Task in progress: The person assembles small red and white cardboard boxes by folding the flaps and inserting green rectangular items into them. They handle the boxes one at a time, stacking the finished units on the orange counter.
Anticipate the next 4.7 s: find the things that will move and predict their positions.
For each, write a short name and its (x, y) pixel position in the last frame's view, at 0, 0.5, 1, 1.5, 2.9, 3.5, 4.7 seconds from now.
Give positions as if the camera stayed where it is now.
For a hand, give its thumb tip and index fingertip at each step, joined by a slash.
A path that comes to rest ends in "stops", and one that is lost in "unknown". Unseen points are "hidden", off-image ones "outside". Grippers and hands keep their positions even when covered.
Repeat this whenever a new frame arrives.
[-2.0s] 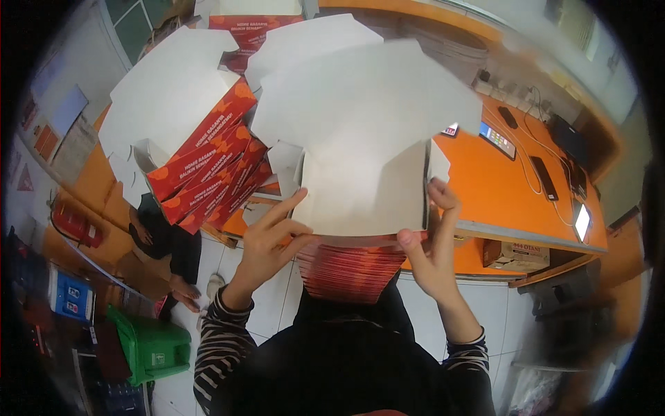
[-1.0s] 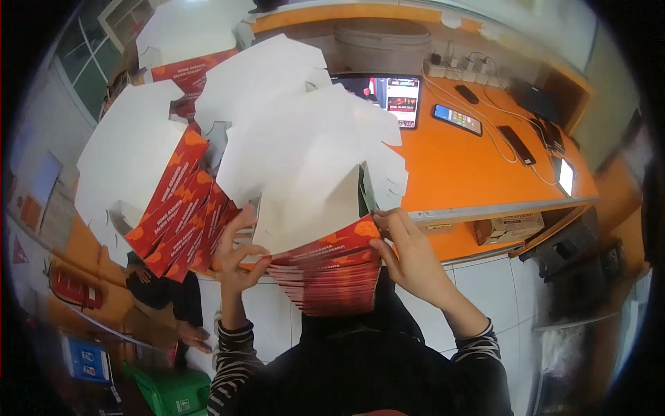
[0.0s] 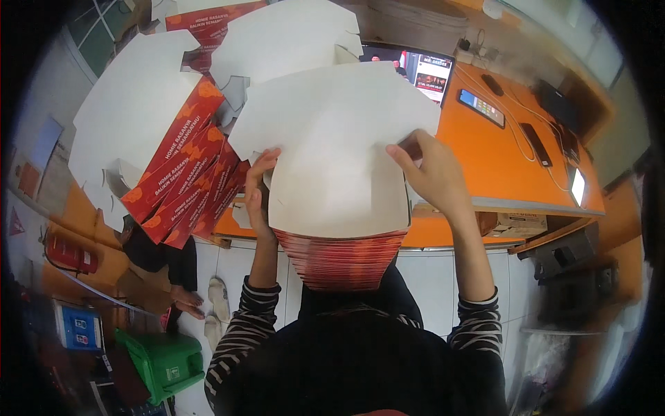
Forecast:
red and white cardboard box: (148, 125) (148, 125) (148, 125) (137, 96) (346, 128) (333, 141) (347, 149)
left hand: (257, 193)/(277, 167) (282, 202)/(291, 176) (174, 192)/(140, 182) (156, 177)/(113, 178) (299, 227)/(307, 229) (291, 225)/(295, 222) (273, 223)/(285, 224)
right hand: (389, 149)/(408, 156) (403, 165)/(410, 171) (348, 142)/(362, 135) (186, 105)/(196, 78) (412, 223)/(440, 163) (400, 216)/(414, 180) (400, 150)/(413, 165)

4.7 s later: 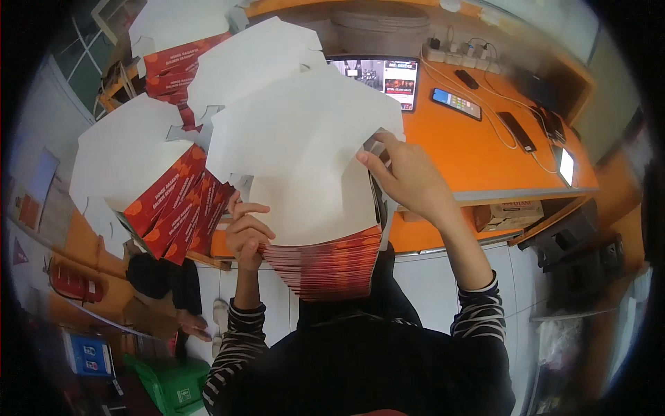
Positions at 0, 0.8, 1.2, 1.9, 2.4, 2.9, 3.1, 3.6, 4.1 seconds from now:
red and white cardboard box: (310, 161) (311, 172) (308, 174) (287, 180) hidden hidden hidden hidden hidden
red and white cardboard box: (137, 168) (137, 168) (137, 168) (110, 135) (301, 134) (289, 161) (293, 160) (298, 164) (302, 164)
left hand: (251, 237)/(265, 238) (248, 217)/(269, 195) (234, 218)/(233, 198) (116, 203)/(112, 213) (265, 219)/(250, 218) (266, 237)/(253, 238) (267, 235)/(257, 238) (258, 236)/(253, 238) (226, 219)/(242, 190)
right hand: (359, 155)/(379, 168) (371, 169)/(382, 173) (363, 171)/(381, 173) (312, 139)/(312, 120) (363, 202)/(386, 156) (363, 211)/(369, 202) (372, 215)/(379, 209) (364, 230)/(375, 216) (341, 153)/(359, 161)

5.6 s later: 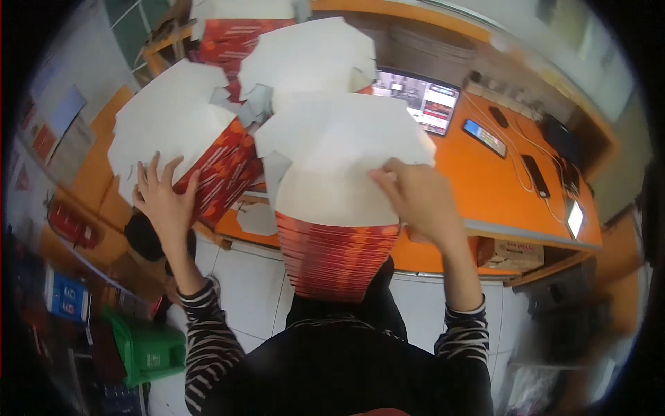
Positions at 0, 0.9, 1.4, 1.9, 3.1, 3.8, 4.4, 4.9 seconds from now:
red and white cardboard box: (341, 161) (444, 156) (444, 156) hidden hidden hidden hidden hidden
red and white cardboard box: (179, 130) (285, 64) (348, 138) (361, 128) (336, 142) (326, 152) (333, 157) (335, 160)
left hand: (190, 176)/(174, 165) (249, 189)/(249, 185) (290, 220)/(295, 224) (297, 223)/(299, 221) (271, 196)/(267, 201) (282, 217)/(274, 226) (272, 209)/(268, 214) (263, 207)/(278, 185)
right hand: (375, 175)/(389, 176) (364, 205)/(420, 114) (370, 250)/(427, 178) (378, 241)/(422, 188) (385, 216)/(397, 212) (397, 217)/(411, 213) (398, 212)/(401, 212) (379, 163)/(386, 173)

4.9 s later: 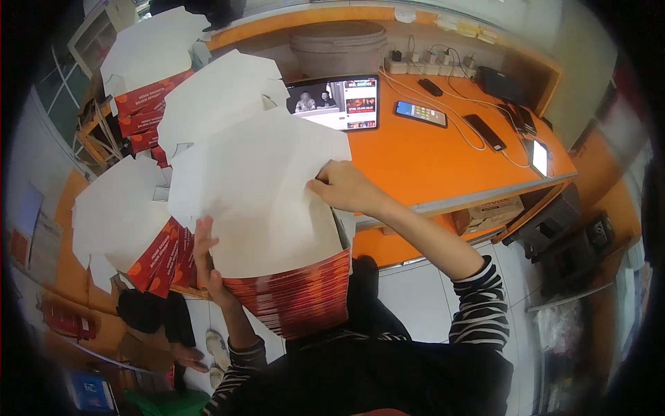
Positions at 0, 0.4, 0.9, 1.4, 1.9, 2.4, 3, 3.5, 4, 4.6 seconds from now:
red and white cardboard box: (125, 224) (125, 224) (125, 224) (106, 205) (238, 136) (253, 175) (253, 180) (264, 184) (270, 183) (288, 180)
stack of nested red and white boxes: (296, 300) (300, 293) (294, 294) (293, 294) (293, 294) (293, 294) (293, 294) (290, 293) (292, 292) (301, 284)
left hand: (212, 267)/(221, 240) (224, 256)/(228, 221) (174, 257)/(145, 242) (120, 260)/(120, 267) (218, 233)/(206, 230) (245, 251)/(229, 251) (233, 239)/(226, 241) (238, 248)/(233, 245) (227, 247)/(235, 242) (231, 236)/(248, 226)
right hand: (309, 184)/(322, 189) (323, 191)/(335, 198) (330, 182)/(352, 194) (309, 217)/(315, 204) (308, 181)/(326, 127) (321, 212)/(333, 194) (330, 228)/(336, 218) (303, 160)/(325, 182) (318, 176)/(332, 189) (343, 173)/(357, 183)

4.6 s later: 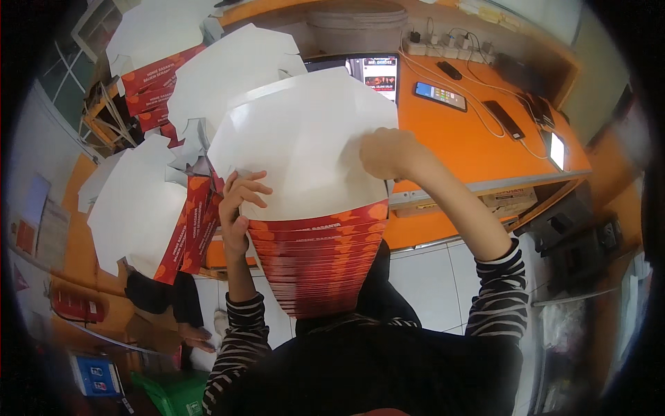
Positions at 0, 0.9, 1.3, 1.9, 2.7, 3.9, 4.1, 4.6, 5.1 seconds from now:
red and white cardboard box: (306, 156) (318, 163) (298, 180) (284, 162) (269, 170) (271, 179) (271, 179) (271, 179) hidden
red and white cardboard box: (146, 210) (146, 210) (146, 210) (146, 210) (146, 210) (140, 209) (138, 199) (157, 146) (257, 156)
stack of nested red and white boxes: (318, 265) (323, 262) (293, 291) (310, 257) (306, 277) (307, 272) stops
left hand: (246, 214)/(263, 204) (246, 228)/(252, 187) (297, 317)/(280, 297) (310, 297)/(305, 287) (262, 286)/(232, 272) (156, 255)/(141, 249) (168, 254)/(164, 253) (171, 244)/(173, 240) (237, 249)/(231, 251)
right hand: (364, 151)/(378, 162) (347, 199)/(354, 188) (284, 257)/(284, 250) (258, 261)/(260, 253) (265, 241)/(283, 233) (293, 234)/(286, 216) (295, 244)/(281, 226) (214, 182)/(235, 91) (305, 219)/(335, 157)

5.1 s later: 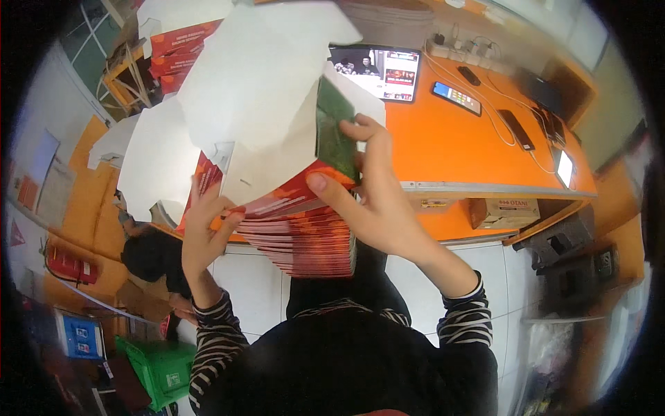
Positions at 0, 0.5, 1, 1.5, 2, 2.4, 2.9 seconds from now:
red and white cardboard box: (272, 125) (272, 137) (275, 138) (298, 137) (295, 145) (279, 153) (259, 163)
left hand: (241, 213)/(234, 214) (232, 207)/(227, 208) (237, 207)/(236, 211) (227, 205)/(243, 200) (225, 195)/(237, 153) (209, 200)/(221, 169) (190, 218)/(196, 188)
right hand: (314, 181)/(348, 130) (334, 192)/(340, 175) (349, 200)/(355, 188) (337, 120)/(360, 143) (351, 136)/(363, 147) (352, 137)/(357, 151) (392, 108)/(397, 85)

